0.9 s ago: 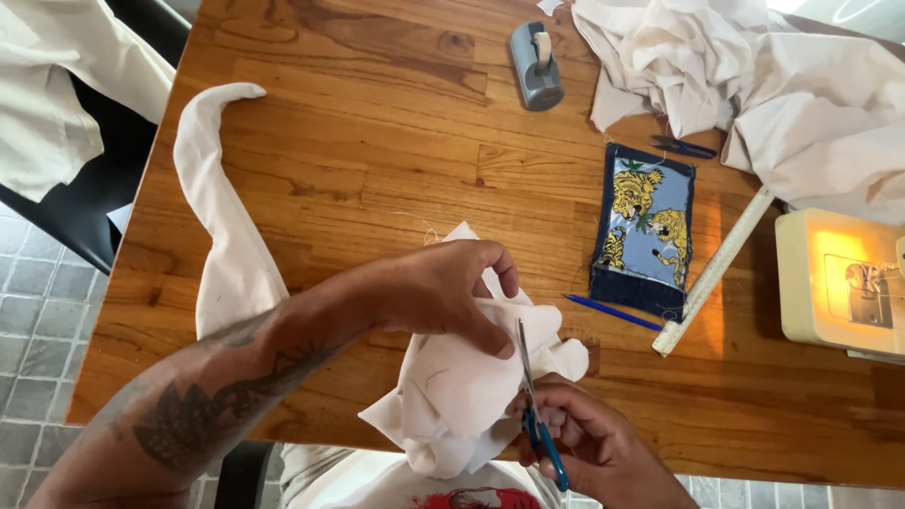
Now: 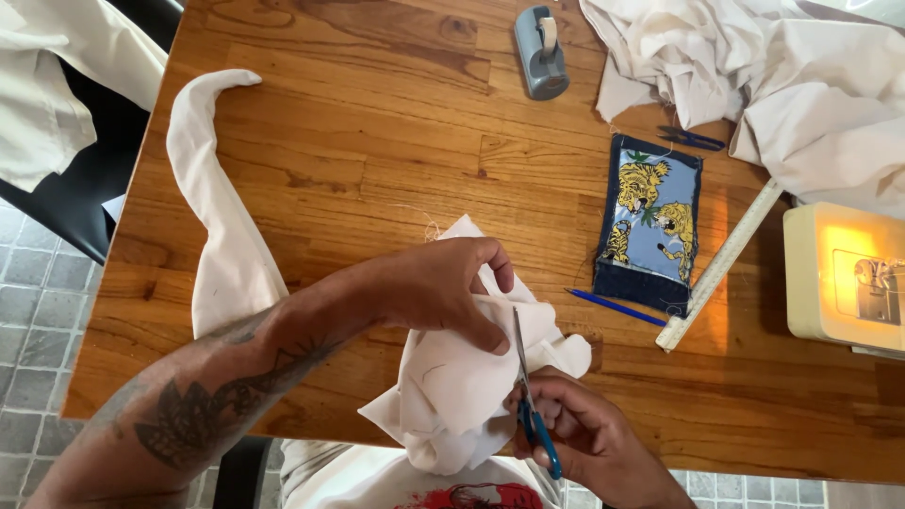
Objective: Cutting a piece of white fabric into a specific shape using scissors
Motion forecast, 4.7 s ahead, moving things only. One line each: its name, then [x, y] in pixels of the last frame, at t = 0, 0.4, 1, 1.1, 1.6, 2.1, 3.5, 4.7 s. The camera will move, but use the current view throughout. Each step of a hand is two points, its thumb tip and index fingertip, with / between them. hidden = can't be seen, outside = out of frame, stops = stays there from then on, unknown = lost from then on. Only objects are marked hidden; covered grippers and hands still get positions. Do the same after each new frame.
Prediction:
blue-handled scissors: [527, 397] [525, 394] [531, 393] [534, 393] [535, 388] [535, 385] [546, 383] [566, 355]
white fabric piece: [460, 379] [459, 379] [461, 374] [461, 375] [463, 375] [462, 375] [468, 378] [430, 272]
left hand: [499, 352]/[504, 294] [496, 353]/[504, 296] [508, 332]/[507, 288] [511, 335]/[510, 289] [517, 338]/[514, 292] [522, 341]/[517, 294] [528, 351]/[521, 332] unknown
right hand: [532, 456]/[512, 399] [530, 452]/[513, 393] [534, 445]/[521, 396] [537, 451]/[521, 396] [536, 447]/[524, 389] [542, 443]/[522, 384] [551, 439]/[534, 373] [553, 382]/[561, 337]

